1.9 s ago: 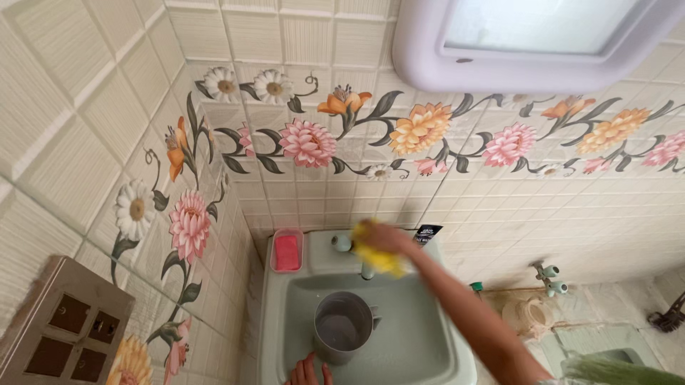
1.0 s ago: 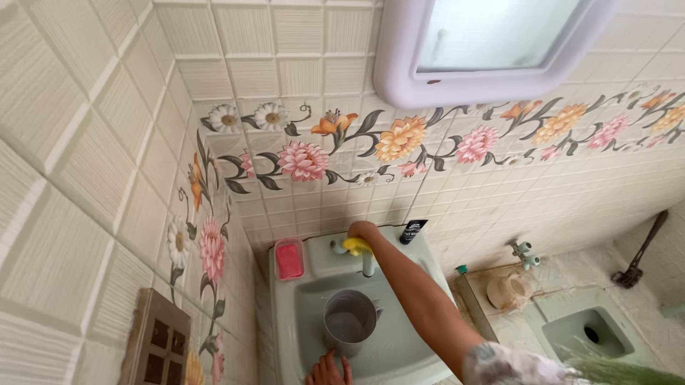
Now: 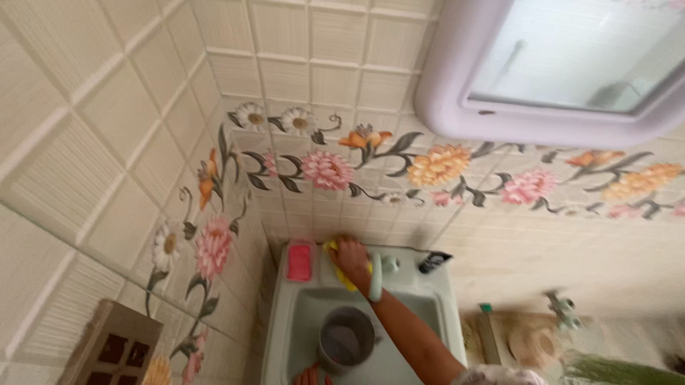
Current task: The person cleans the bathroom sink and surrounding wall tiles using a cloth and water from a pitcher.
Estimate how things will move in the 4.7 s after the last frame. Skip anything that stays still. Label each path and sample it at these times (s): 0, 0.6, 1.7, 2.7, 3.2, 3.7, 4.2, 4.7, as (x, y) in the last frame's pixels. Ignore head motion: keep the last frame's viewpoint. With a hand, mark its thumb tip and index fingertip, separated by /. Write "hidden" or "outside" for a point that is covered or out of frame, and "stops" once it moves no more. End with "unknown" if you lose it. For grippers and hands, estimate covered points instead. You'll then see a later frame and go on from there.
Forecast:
yellow cloth: (345, 267) (395, 290) (367, 308) (386, 294) (358, 277) (365, 267) (364, 266) (366, 286)
left hand: (330, 368)/(318, 353) (328, 372)/(317, 363) (347, 333)/(343, 318) (331, 336)/(329, 321) (377, 309)/(367, 301) (379, 304)/(366, 299) (376, 319)/(364, 307) (374, 320)/(362, 309)
right hand: (331, 255)/(340, 246) (399, 298)/(385, 288) (360, 294)/(372, 271) (389, 294)/(392, 274) (359, 272)/(359, 262) (363, 261)/(360, 253) (369, 247)/(363, 244) (367, 271)/(361, 264)

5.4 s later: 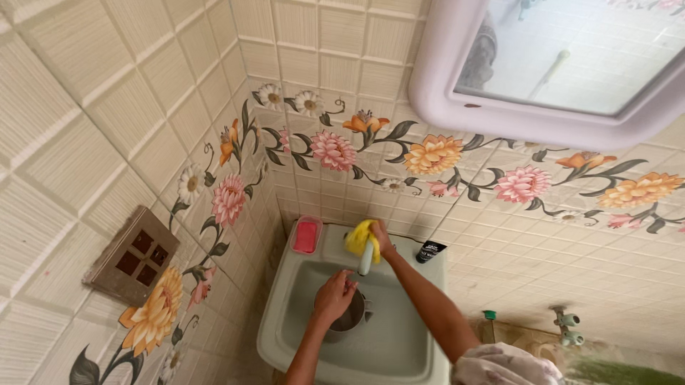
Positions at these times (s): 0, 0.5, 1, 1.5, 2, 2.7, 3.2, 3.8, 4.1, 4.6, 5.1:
yellow cloth: (362, 240) (360, 242) (385, 270) (383, 239) (387, 255) (393, 311) (379, 327) (336, 327) (350, 329) (306, 346) (382, 356)
grey plastic pitcher: (345, 310) (345, 310) (345, 310) (345, 310) (345, 310) (333, 305) (338, 300) (309, 292) (297, 289) (289, 298) (281, 294)
left hand: (356, 284)/(351, 274) (353, 285)/(349, 277) (369, 263)/(361, 248) (380, 246)/(372, 237) (378, 236)/(369, 226) (318, 313)/(322, 310) (319, 311)/(329, 316) (296, 311)/(295, 302) (283, 310)/(286, 302) (274, 319)/(277, 313) (265, 313)/(271, 304)
right hand: (369, 223)/(364, 226) (364, 233)/(362, 227) (396, 265)/(403, 254) (380, 239)/(388, 228) (385, 251)/(400, 251) (397, 300)/(401, 300) (379, 315)/(384, 305) (328, 337)/(332, 314) (351, 338)/(353, 320) (296, 344)/(302, 330) (367, 372)/(380, 350)

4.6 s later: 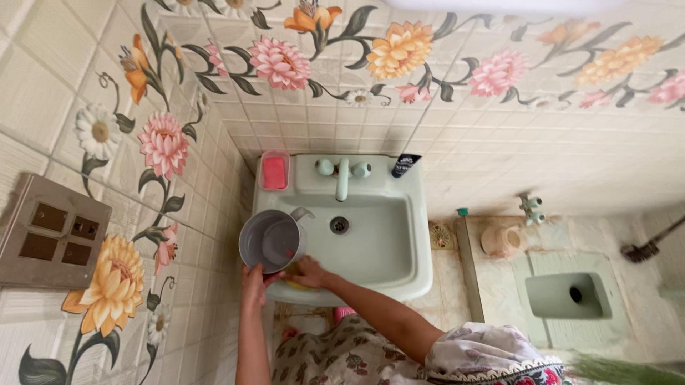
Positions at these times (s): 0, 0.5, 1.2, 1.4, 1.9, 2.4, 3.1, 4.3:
yellow cloth: (298, 280) (372, 276) (399, 284) (366, 295) (295, 253) (340, 219) (283, 213) (313, 283)
grey plastic pitcher: (271, 241) (259, 240) (250, 260) (240, 264) (241, 267) (235, 270) (251, 267) (254, 242)
left hand: (260, 263)/(262, 257) (248, 260)/(253, 250) (241, 278)/(247, 266) (231, 284)/(233, 264) (230, 287)/(229, 271) (224, 283)/(226, 270) (237, 289)/(233, 274) (242, 263)/(239, 243)
right hand: (287, 281)/(291, 266) (360, 292)/(369, 271) (391, 316)/(386, 283) (355, 324)/(354, 289) (271, 266)/(277, 244) (319, 215)/(336, 199) (292, 220)/(308, 204) (309, 292)/(305, 276)

